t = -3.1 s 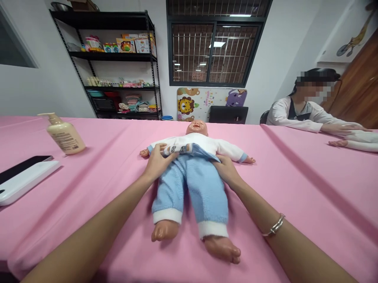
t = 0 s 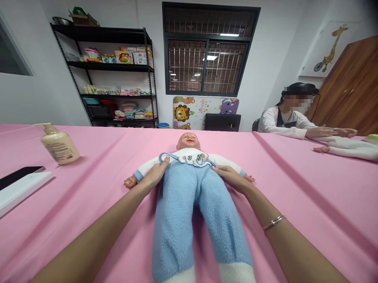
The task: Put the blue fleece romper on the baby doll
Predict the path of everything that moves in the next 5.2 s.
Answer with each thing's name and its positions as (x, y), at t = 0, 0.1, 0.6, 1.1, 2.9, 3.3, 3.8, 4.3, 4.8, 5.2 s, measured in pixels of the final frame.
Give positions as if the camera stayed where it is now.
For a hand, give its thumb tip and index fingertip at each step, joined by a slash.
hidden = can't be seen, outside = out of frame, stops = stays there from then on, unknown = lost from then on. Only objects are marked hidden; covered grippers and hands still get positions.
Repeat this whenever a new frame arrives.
baby doll in white shirt: (189, 151) (189, 151) (190, 148) (192, 149) (189, 151) (187, 145) (190, 143) (182, 153) (190, 149) (190, 149)
blue fleece romper: (196, 197) (195, 197) (197, 192) (199, 194) (189, 206) (193, 195) (188, 193) (199, 194) (199, 193) (192, 202)
left hand: (171, 160)/(172, 162) (177, 165)/(178, 162) (177, 167)/(178, 163) (164, 164)/(158, 156) (177, 170)/(179, 159) (170, 164)/(168, 161) (169, 168)/(167, 164) (142, 161)/(136, 159) (157, 156)/(156, 153) (179, 168)/(172, 174)
right hand: (211, 168)/(209, 174) (213, 173)/(210, 178) (215, 161)/(213, 158) unknown

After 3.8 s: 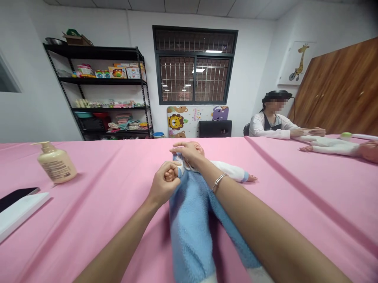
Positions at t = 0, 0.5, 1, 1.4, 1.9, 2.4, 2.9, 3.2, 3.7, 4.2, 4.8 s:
baby doll in white shirt: (196, 153) (187, 162) (198, 158) (198, 158) (198, 158) (189, 158) (191, 159) stops
blue fleece romper: (195, 200) (205, 201) (205, 200) (200, 209) (199, 208) (205, 207) stops
left hand: (176, 178)/(174, 174) (146, 173)/(140, 172) (161, 166)/(161, 164) (185, 176)/(178, 183) (209, 172)/(209, 173) (212, 177)/(214, 165) (213, 174)/(216, 163) (214, 173)/(218, 167) (213, 172)/(216, 166) (215, 169)/(218, 154) (216, 175)/(217, 172)
right hand: (172, 152)/(173, 149) (186, 144)/(190, 152) (216, 167)/(213, 174) (212, 180)/(211, 185) (216, 172)/(218, 178) (229, 182)/(222, 166) (230, 165)/(247, 149) (232, 159)/(259, 142) (224, 163)/(235, 146) (222, 173)/(209, 163) (218, 171)/(219, 173)

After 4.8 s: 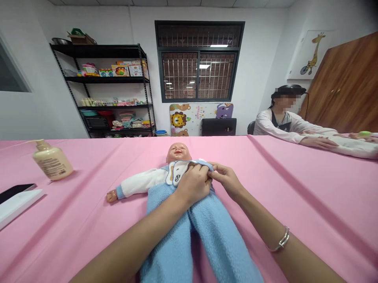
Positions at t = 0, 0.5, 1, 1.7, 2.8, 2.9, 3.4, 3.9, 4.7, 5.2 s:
baby doll in white shirt: (179, 160) (177, 161) (171, 160) (173, 160) (182, 158) (184, 156) stops
blue fleece romper: (194, 214) (195, 212) (193, 215) (194, 207) (189, 207) (191, 203) (188, 193) (190, 203) (191, 205) (193, 203)
left hand: (208, 178)/(209, 174) (211, 182)/(221, 170) (215, 185)/(220, 178) (203, 165)/(200, 152) (168, 180)/(165, 185) (168, 174)/(168, 179) (166, 172)/(164, 168) (168, 170)/(167, 176) (166, 179)/(160, 182) (171, 171)/(167, 181)
right hand: (208, 173)/(210, 175) (219, 166)/(219, 171) (203, 176)/(209, 173) (208, 172)/(205, 173) (212, 179)/(216, 187) (214, 174)/(216, 183) (174, 238)/(183, 231) outside (206, 173)/(213, 183) (206, 172)/(203, 180)

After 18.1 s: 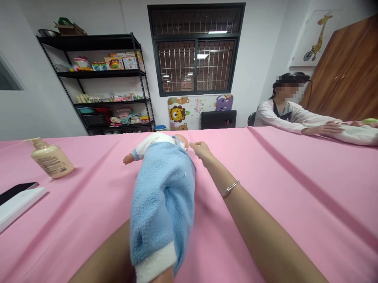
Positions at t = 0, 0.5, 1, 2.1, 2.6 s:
baby doll in white shirt: hidden (172, 140) (182, 149) (185, 148) (186, 148)
blue fleece romper: hidden (176, 193) (197, 200) (189, 195) (191, 195)
right hand: (187, 143)/(192, 145) (169, 142)/(178, 122) (185, 153)/(180, 126) (208, 153)/(210, 155) (207, 161)/(211, 168)

